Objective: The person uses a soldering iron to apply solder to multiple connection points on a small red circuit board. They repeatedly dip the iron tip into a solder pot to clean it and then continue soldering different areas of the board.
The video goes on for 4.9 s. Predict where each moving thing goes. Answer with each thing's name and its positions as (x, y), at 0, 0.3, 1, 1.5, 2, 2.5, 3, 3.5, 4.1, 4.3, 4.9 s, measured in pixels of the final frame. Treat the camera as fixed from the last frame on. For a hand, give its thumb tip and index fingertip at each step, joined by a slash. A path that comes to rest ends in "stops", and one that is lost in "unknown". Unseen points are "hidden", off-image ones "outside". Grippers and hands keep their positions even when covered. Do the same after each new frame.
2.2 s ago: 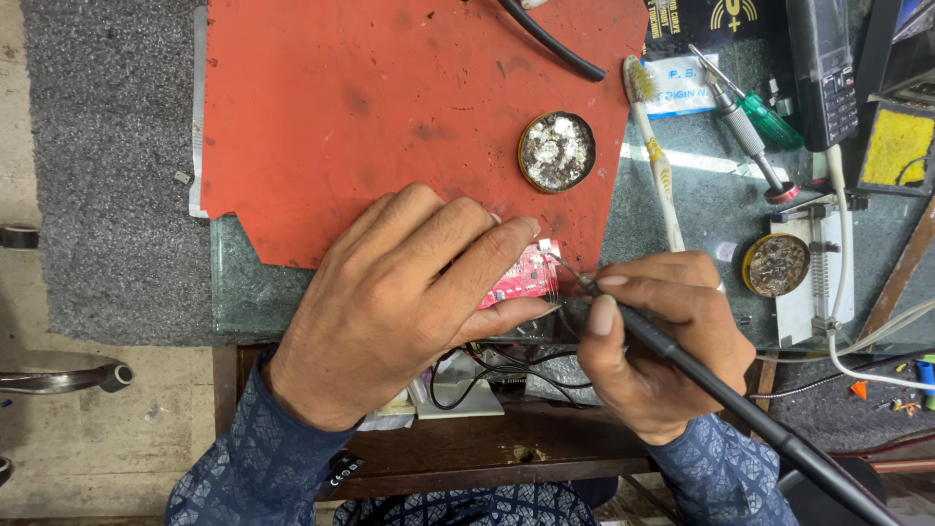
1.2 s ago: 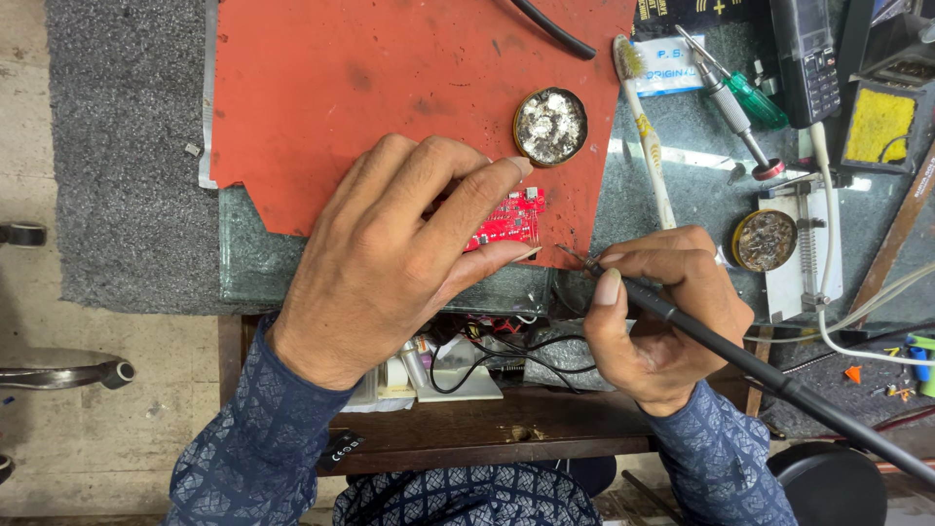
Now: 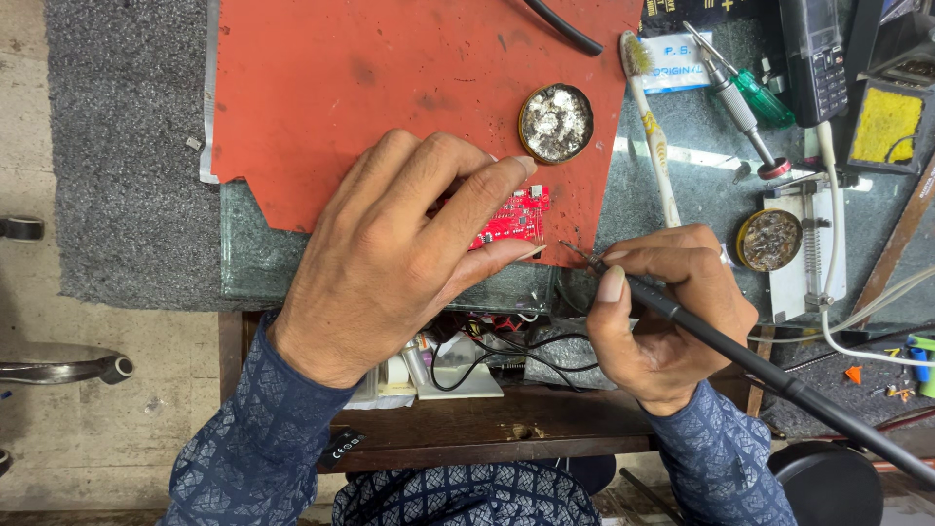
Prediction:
black soldering iron: (716, 340) (717, 340) (709, 344) (710, 342) (706, 351) (690, 348) stops
small red circuit board: (508, 219) (508, 219) (502, 225) (505, 222) (515, 235) stops
left hand: (526, 255)/(519, 166) (529, 255)/(522, 166) (521, 260)/(515, 172) (525, 258)/(520, 170) (532, 270)/(526, 178) (529, 277)/(535, 186) stops
right hand: (610, 262)/(632, 263) (615, 262)/(636, 262) (607, 269)/(627, 269) (606, 266)/(626, 266) (612, 275)/(639, 266) (589, 256)/(613, 250) stops

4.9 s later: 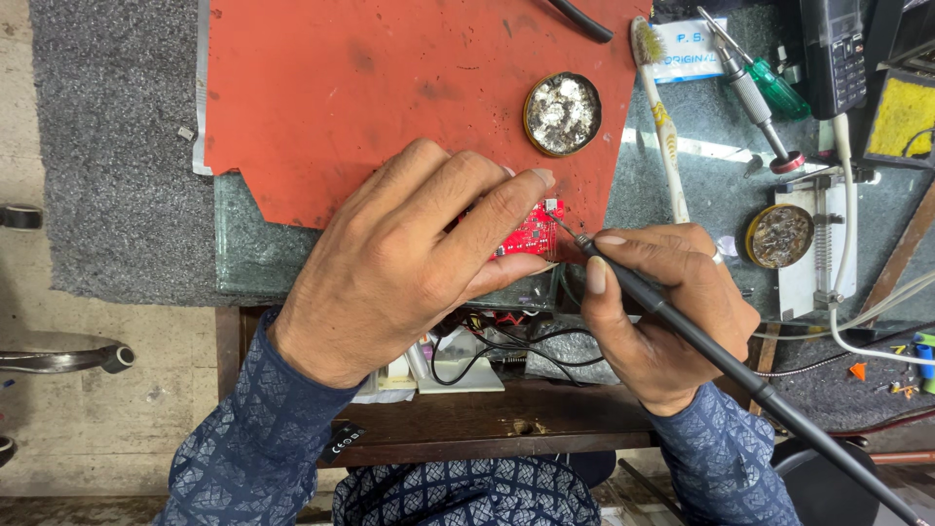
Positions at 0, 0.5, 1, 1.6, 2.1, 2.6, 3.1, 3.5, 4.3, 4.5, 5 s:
black soldering iron: (703, 345) (704, 346) (704, 344) (706, 342) (742, 334) (725, 265) (665, 278) (642, 313) (658, 300) (665, 310) (666, 310)
small red circuit board: (524, 232) (525, 233) (524, 231) (524, 229) (523, 227) (514, 242) (511, 259) (512, 264) (516, 270) stops
left hand: (537, 272)/(540, 176) (536, 270)/(537, 177) (536, 271)/(537, 180) (537, 269)/(534, 176) (544, 266)/(526, 173) (529, 287)/(527, 177) (535, 302)/(524, 181) (533, 305)/(525, 197) (532, 310)/(538, 202) stops
right hand: (594, 253)/(624, 245) (592, 252)/(622, 244) (592, 252)/(623, 243) (593, 251)/(623, 243) (653, 250)/(683, 236) (655, 195)/(673, 165) (601, 187)/(621, 174) (592, 217)/(616, 202) (604, 213)/(616, 190) (607, 215)/(619, 197) (608, 225)/(622, 207)

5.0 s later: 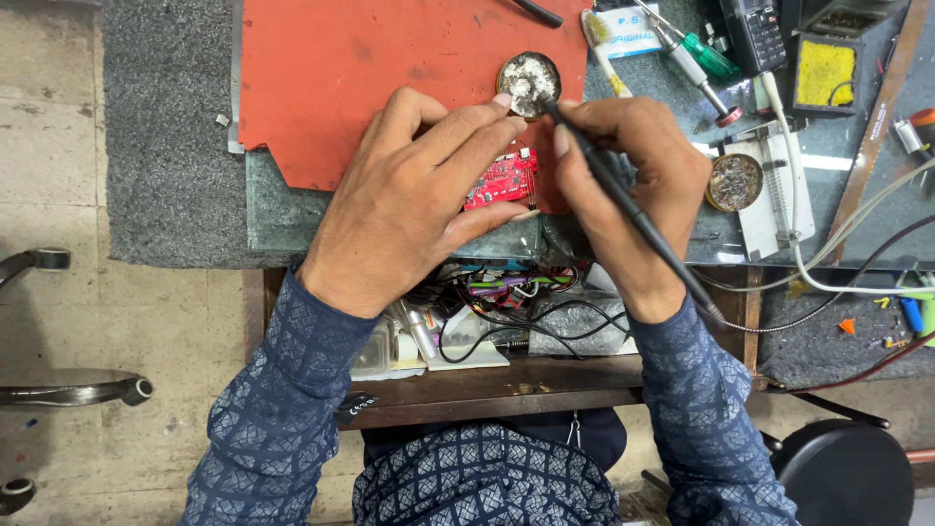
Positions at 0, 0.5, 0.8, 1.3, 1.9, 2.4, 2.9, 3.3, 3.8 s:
black soldering iron: (622, 200) (623, 203) (628, 195) (635, 205) (633, 200) (653, 195) (701, 207) (662, 192) (651, 190)
small red circuit board: (498, 180) (500, 180) (501, 177) (509, 177) (509, 172) (512, 164) (507, 140) (501, 127) (502, 128)
left hand: (515, 221)/(509, 119) (516, 220)/(514, 117) (517, 218)/(516, 115) (522, 219)/(522, 115) (524, 215)/(523, 108) (522, 207)/(528, 93) (515, 183)/(514, 73) (510, 170)/(512, 63) (513, 170)/(514, 68)
right hand: (567, 134)/(577, 119) (567, 128)/(578, 114) (565, 127)/(578, 119) (575, 128)/(587, 121) (579, 126)/(592, 119) (609, 128)/(615, 105) (598, 170)/(607, 153) (582, 158)/(590, 137) (575, 157)/(580, 132)

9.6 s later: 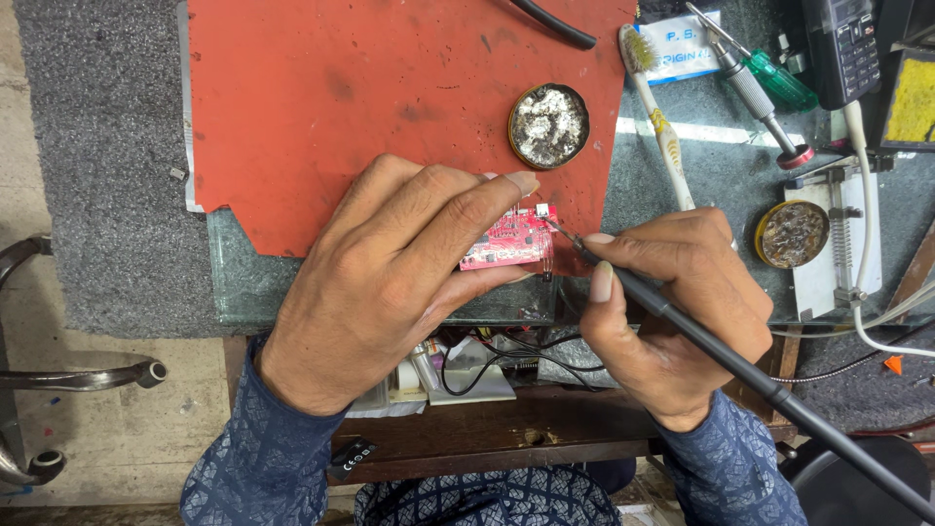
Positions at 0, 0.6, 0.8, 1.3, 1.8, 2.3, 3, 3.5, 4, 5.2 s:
black soldering iron: (701, 338) (701, 338) (701, 338) (706, 337) (704, 337) (733, 324) (725, 312) (715, 322) (724, 323) (722, 333)
right hand: (599, 261)/(610, 241) (598, 260)/(611, 240) (598, 261)/(611, 241) (601, 259)/(614, 239) (603, 261)/(616, 241) (639, 242)/(663, 256) (625, 241)/(642, 264) (617, 246)/(640, 257) (621, 245)/(643, 259) (632, 246)/(652, 261)

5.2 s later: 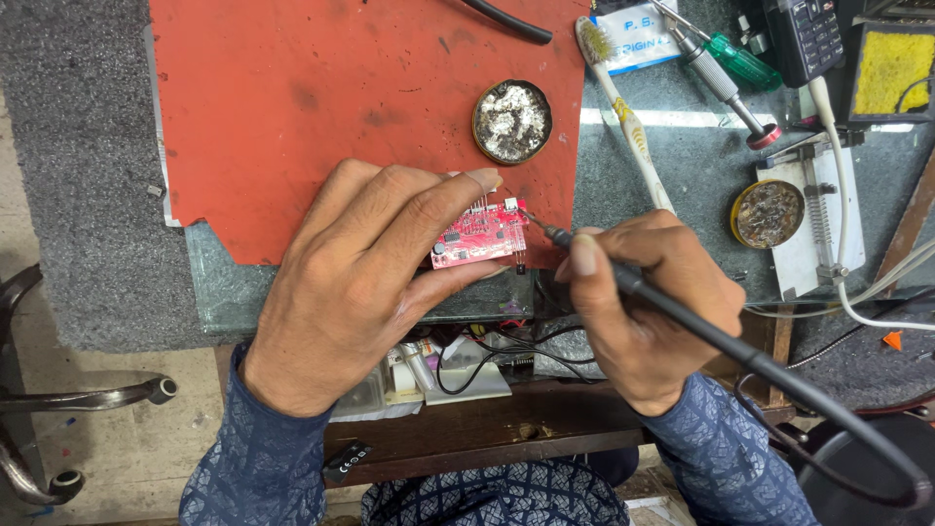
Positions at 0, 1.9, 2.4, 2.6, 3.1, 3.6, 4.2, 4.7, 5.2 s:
black soldering iron: (687, 319) (788, 345) (771, 342) (752, 344) (734, 447) (667, 411) (680, 432) (690, 449) (703, 456)
small red circuit board: (478, 234) (488, 217) (488, 217) (488, 217) (483, 231) (516, 255) (537, 262) (521, 279) (506, 267)
right hand: (596, 237)/(618, 251) (776, 266)/(756, 239) (746, 260)/(776, 201) (724, 267)/(755, 211) (688, 344)/(677, 276) (587, 358)/(634, 335) (625, 350)/(645, 317) (625, 366)/(655, 343) (614, 379)/(667, 379)

